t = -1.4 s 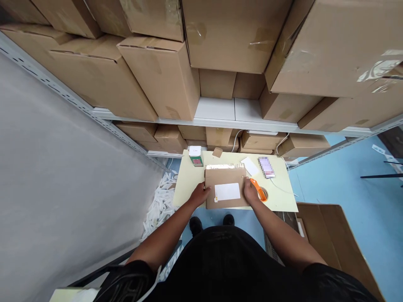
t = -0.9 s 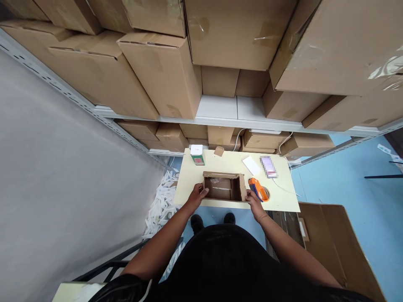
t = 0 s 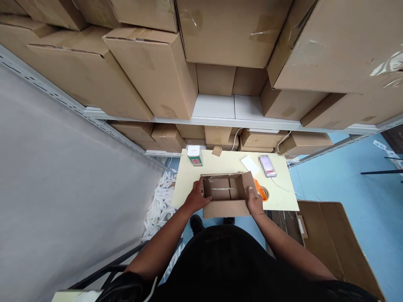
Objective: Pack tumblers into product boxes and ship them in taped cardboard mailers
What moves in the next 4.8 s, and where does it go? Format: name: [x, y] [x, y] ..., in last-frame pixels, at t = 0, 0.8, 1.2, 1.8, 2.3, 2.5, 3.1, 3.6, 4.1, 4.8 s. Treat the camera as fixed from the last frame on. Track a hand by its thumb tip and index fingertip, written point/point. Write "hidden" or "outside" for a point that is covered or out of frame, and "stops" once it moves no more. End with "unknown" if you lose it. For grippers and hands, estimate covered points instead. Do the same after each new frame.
brown cardboard mailer box: [227, 193] [225, 190] [226, 194] [221, 195] [226, 204] [223, 214] outside outside outside outside
left hand: [210, 198]/[203, 176] [209, 192]/[204, 174] [204, 196]/[196, 180] [205, 201]/[207, 191] [194, 211]/[199, 211] [191, 233]/[197, 228] outside unknown
right hand: [250, 188]/[248, 187] [249, 187]/[248, 190] [254, 191]/[262, 186] [242, 194]/[241, 197] [248, 194]/[247, 198] [243, 195]/[241, 199] [186, 279]/[188, 273] outside outside outside

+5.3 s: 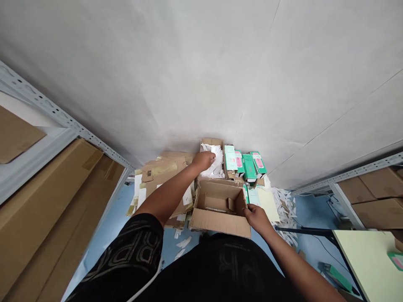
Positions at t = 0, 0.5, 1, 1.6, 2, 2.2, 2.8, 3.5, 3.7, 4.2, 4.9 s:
brown cardboard mailer box: [220, 206] [220, 205] [259, 212] [363, 272] outside outside outside outside outside outside outside
green and white product box: [397, 260] [397, 260] [397, 260] [397, 260] [397, 260] [397, 260] [401, 246] outside outside [374, 278] [374, 278]
bunch of white paper strips: [212, 158] [223, 203] [252, 203] [361, 262] outside outside outside outside outside outside outside
left hand: [213, 160]/[214, 160] [228, 204]/[230, 196] [243, 189]/[242, 172] [344, 227]/[333, 227] [396, 250]/[390, 238] outside/[401, 242] outside outside outside outside [394, 258]/[389, 255]
right hand: [244, 208]/[244, 214] [244, 206]/[242, 210] [288, 223]/[284, 226] outside/[389, 288] outside outside outside outside outside outside outside

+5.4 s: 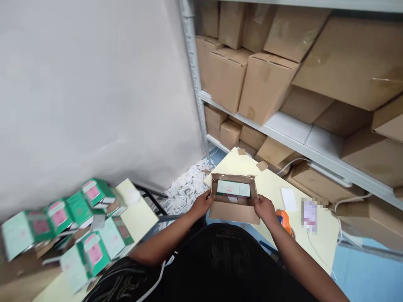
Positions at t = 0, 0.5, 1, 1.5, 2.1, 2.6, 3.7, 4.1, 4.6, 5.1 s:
brown cardboard mailer box: [234, 197] [180, 228] [88, 295] [75, 287] [59, 283] outside [51, 301] [149, 244] [215, 206] [237, 189]
green and white product box: [234, 189] [182, 209] [113, 257] [100, 257] [86, 258] [83, 266] [94, 257] [166, 220] [221, 196] [242, 186]
bunch of white paper strips: [233, 200] [178, 231] [89, 300] [79, 289] hidden hidden hidden hidden hidden hidden
small wad of white paper strips: hidden hidden hidden hidden hidden outside [59, 299] [148, 243] [211, 206] [232, 187]
left hand: [213, 196]/[216, 193] [146, 250]/[151, 238] outside outside [3, 289]/[9, 264] outside outside [109, 256]/[123, 236] [193, 199]/[201, 191] [223, 177]/[228, 173]
right hand: [256, 198]/[254, 203] [200, 212]/[203, 214] [123, 259]/[135, 259] [93, 258]/[105, 259] [79, 251]/[89, 253] [67, 271]/[76, 274] [96, 274]/[103, 279] [179, 237]/[180, 238] [238, 215]/[236, 216] [254, 201]/[258, 202]

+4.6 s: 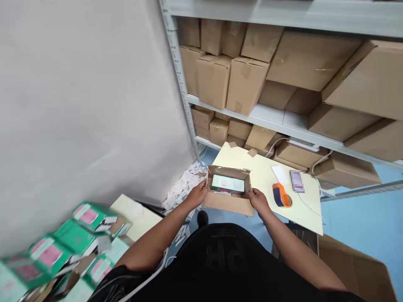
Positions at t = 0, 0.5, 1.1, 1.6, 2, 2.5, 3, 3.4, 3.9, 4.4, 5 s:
brown cardboard mailer box: [228, 190] [240, 173] [247, 167] stops
green and white product box: [228, 183] [242, 172] [243, 168] [243, 168] [243, 168] hidden hidden hidden hidden hidden hidden
orange and blue tape dispenser: [281, 195] [281, 195] [281, 195] [281, 195] [281, 195] [281, 195] [279, 194] [284, 179] [251, 160] [249, 161] [250, 164]
small wad of white paper strips: [223, 192] [234, 174] [240, 172] [240, 172] hidden hidden hidden hidden hidden hidden hidden
left hand: [208, 188]/[212, 180] [225, 166]/[228, 162] [231, 162]/[231, 159] [233, 154]/[230, 161] [232, 154]/[233, 148] [235, 159]/[236, 155] [235, 159]/[237, 155] [236, 161]/[238, 160] [242, 151]/[242, 156] [238, 153]/[238, 155] [226, 155]/[226, 159]
right hand: [249, 191]/[247, 194] [257, 179]/[260, 180] [259, 175]/[259, 168] [261, 188]/[255, 172] [259, 176]/[259, 170] [258, 172]/[264, 171] [276, 195]/[279, 198] [287, 177]/[284, 184] [253, 154]/[258, 163] [248, 154]/[254, 162] [248, 156]/[255, 164]

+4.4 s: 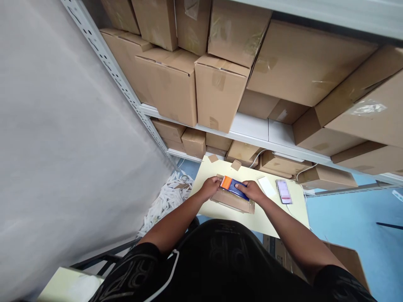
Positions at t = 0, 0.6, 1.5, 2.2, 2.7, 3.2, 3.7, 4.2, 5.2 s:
orange and blue tape dispenser: [235, 188] [236, 191] [240, 191] [266, 207] [265, 210] [261, 201] [264, 209] [264, 208] [266, 205]
left hand: [221, 182]/[222, 185] [207, 182]/[208, 185] [223, 202]/[222, 184] [223, 201]/[223, 183] [223, 201]/[224, 184] [223, 201]/[224, 184] [223, 201]/[223, 184] [223, 201]/[223, 184] [218, 202]/[213, 181]
right hand: [235, 185]/[241, 192] [234, 187]/[243, 194] [238, 188]/[245, 193] [260, 199]/[270, 207] [259, 199]/[268, 207] [256, 196]/[263, 196] [260, 198]/[268, 204] unknown

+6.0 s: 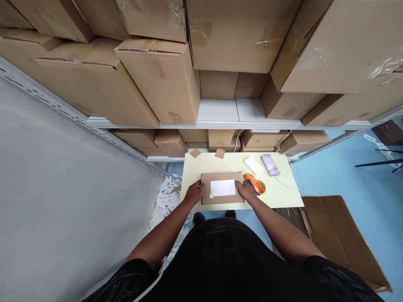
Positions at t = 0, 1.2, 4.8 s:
brown cardboard mailer box: [222, 188] [219, 182] [213, 184]
orange and blue tape dispenser: [254, 184] [245, 200] [243, 191]
left hand: [205, 181]/[205, 182] [242, 185]/[240, 189] [221, 209]/[224, 188]
right hand: [236, 180]/[237, 185] [250, 208]/[250, 208] [244, 184]/[241, 189]

